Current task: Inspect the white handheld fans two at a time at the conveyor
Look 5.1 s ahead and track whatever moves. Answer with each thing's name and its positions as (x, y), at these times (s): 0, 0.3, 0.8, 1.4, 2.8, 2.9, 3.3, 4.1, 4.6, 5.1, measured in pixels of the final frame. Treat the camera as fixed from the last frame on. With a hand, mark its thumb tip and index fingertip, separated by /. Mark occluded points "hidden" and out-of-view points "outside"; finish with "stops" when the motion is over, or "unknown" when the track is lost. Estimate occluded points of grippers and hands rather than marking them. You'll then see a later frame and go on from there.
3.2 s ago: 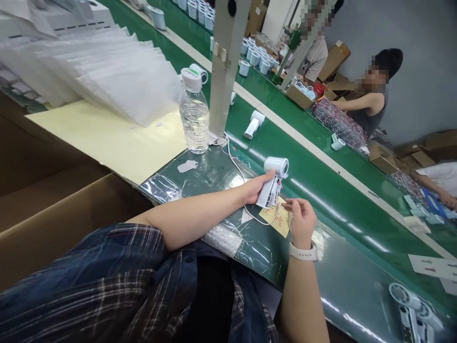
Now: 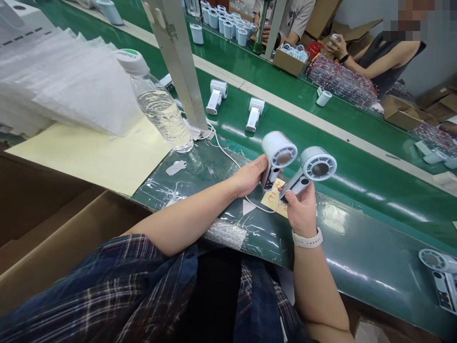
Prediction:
white handheld fan: (276, 159) (275, 162) (278, 163) (277, 165) (262, 148) (246, 174) (272, 157) (284, 164) (275, 171) (278, 168)
white handheld fan: (310, 171) (306, 173) (305, 174) (303, 174) (305, 177) (307, 180) (333, 180) (309, 182) (309, 188) (312, 186)
left hand: (273, 155)/(275, 166) (281, 182)/(276, 167) (284, 185)/(276, 170) (280, 188)/(275, 172) (272, 170)/(264, 159) (274, 174)/(267, 163) (278, 176)/(265, 160) (273, 171)/(276, 163) (284, 186)/(281, 177) (276, 176)/(279, 167)
right hand: (286, 187)/(294, 174) (291, 187)/(295, 180) (289, 188)/(293, 181) (287, 188)/(291, 181) (295, 183)/(295, 182) (300, 182)/(297, 181) (313, 185)/(317, 178) (308, 194)/(299, 184) (314, 189)/(299, 183) (320, 189)/(306, 181)

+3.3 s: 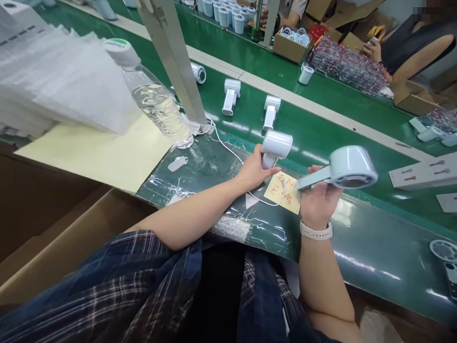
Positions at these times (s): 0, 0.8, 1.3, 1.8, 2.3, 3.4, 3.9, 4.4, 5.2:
white handheld fan: (274, 151) (286, 158) (274, 165) (277, 160) (289, 165) (281, 175) (274, 188) (250, 154) (276, 165)
white handheld fan: (339, 171) (313, 174) (314, 180) (317, 178) (317, 178) (314, 189) (312, 201) (301, 206) (282, 215)
left hand: (281, 170)/(267, 154) (275, 163)/(278, 156) (287, 179)/(284, 171) (278, 169)/(282, 160) (286, 177)/(282, 165) (284, 171)/(283, 162) (280, 208)/(287, 171) (260, 150)/(249, 115) (278, 157)/(274, 151)
right hand: (317, 177)/(322, 170) (313, 186)/(303, 176) (319, 181)/(303, 176) (325, 181)/(311, 174) (321, 179)/(317, 167) (290, 194)/(316, 176) (293, 211)/(321, 181) unknown

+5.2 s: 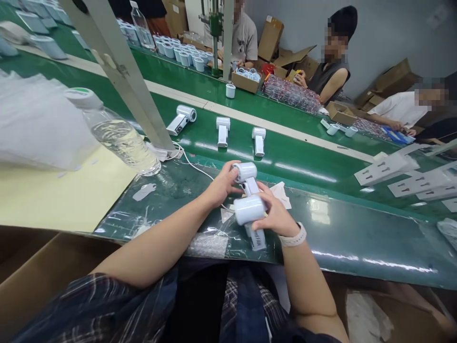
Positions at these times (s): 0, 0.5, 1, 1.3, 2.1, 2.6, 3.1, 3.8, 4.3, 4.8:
white handheld fan: (247, 177) (301, 198) (360, 221) stops
white handheld fan: (252, 218) (273, 214) (298, 209) (228, 188) (251, 196) (249, 193) (246, 194) (251, 192) (254, 192) (251, 182)
small white wiping cloth: (281, 195) (281, 195) (281, 195) (281, 195) (274, 195) (270, 192) (272, 187) (273, 184) (279, 202) (276, 197)
left hand: (241, 168)/(240, 165) (256, 190)/(255, 172) (262, 202)/(265, 200) (257, 179)/(254, 189) (264, 209)/(261, 204) (261, 205)/(257, 200) (260, 202)/(257, 200) (263, 206)/(257, 197) (261, 202)/(260, 202) (254, 193)/(262, 186)

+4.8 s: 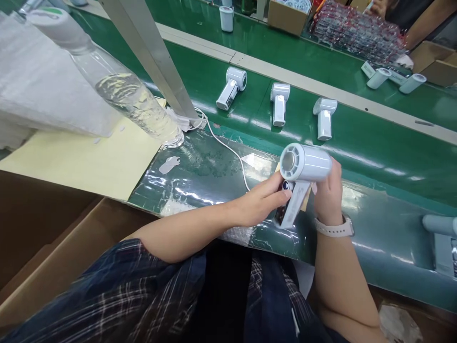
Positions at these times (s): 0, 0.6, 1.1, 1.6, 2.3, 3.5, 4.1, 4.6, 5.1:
white handheld fan: (300, 177) (405, 213) outside stops
white handheld fan: (279, 102) (279, 102) (279, 102) (272, 96) (219, 160) hidden hidden hidden hidden
white handheld fan: (325, 117) (325, 117) (325, 117) (291, 94) (240, 157) (238, 127) (244, 127) (243, 128) (335, 155)
white charging cable: (241, 164) (241, 164) (241, 164) (241, 164) (244, 159) (216, 163) (214, 160) (215, 161) (233, 158)
small white wiping cloth: (314, 188) (301, 184) (300, 178) (304, 177) (311, 176) stops
left hand: (294, 188)/(302, 175) (306, 206)/(310, 185) (296, 209)/(304, 190) (293, 184)/(298, 171) (267, 128)/(273, 147) (215, 128)/(257, 150) (200, 116)/(247, 144) (211, 116)/(254, 140) (279, 159)/(280, 164)
right hand: (317, 170)/(312, 159) (390, 222)/(402, 218) (369, 161)/(380, 152) (276, 119)/(285, 120) (300, 177)/(302, 178) (258, 181)/(259, 194) (263, 177)/(264, 192) (270, 174)/(267, 187) (292, 175)/(301, 156)

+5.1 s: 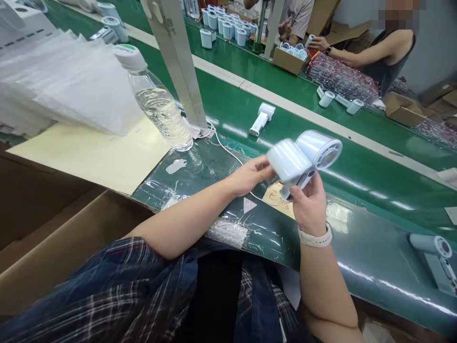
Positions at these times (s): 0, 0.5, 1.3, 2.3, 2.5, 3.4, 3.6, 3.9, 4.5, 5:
white handheld fan: (288, 164) (277, 156) (277, 155) (276, 158) (276, 160) (279, 160) (279, 159) hidden (277, 162) (284, 164)
white handheld fan: (315, 158) (312, 165) (309, 167) (303, 170) (302, 170) (312, 173) (321, 177) (319, 180) (312, 182) (317, 178)
left hand: (277, 167)/(277, 173) (283, 181)/(277, 164) (280, 177)/(274, 160) (281, 173)/(272, 165) (283, 175)/(274, 165) (275, 161)/(274, 157) (274, 171)/(275, 159) (274, 182)/(279, 162) (269, 171)/(274, 158) (280, 175)/(277, 156)
right hand: (287, 183)/(295, 169) (294, 182)/(296, 176) (292, 184)/(292, 176) (290, 182)/(291, 179) (289, 181)/(290, 177) (319, 173)/(303, 169) (323, 183)/(307, 178) (322, 185)/(309, 180) (320, 183)/(302, 177) (324, 182)/(317, 171)

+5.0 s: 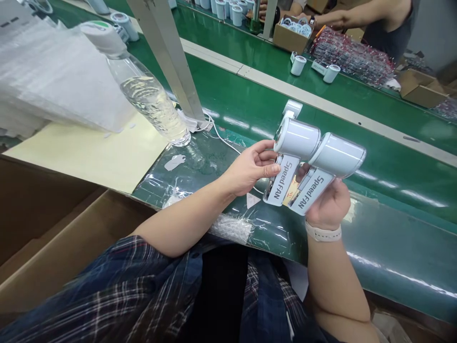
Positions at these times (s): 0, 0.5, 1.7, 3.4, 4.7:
white handheld fan: (291, 155) (288, 156) (282, 175) (216, 154) (330, 221)
white handheld fan: (326, 170) (318, 168) (320, 195) outside (344, 230)
left hand: (284, 168)/(281, 147) (283, 158)/(281, 149) (278, 175)/(284, 164) (193, 154)/(216, 120) (305, 228)/(309, 215)
right hand: (334, 174)/(326, 161) (316, 168)/(316, 159) (293, 201)/(324, 177) outside (338, 230)/(360, 215)

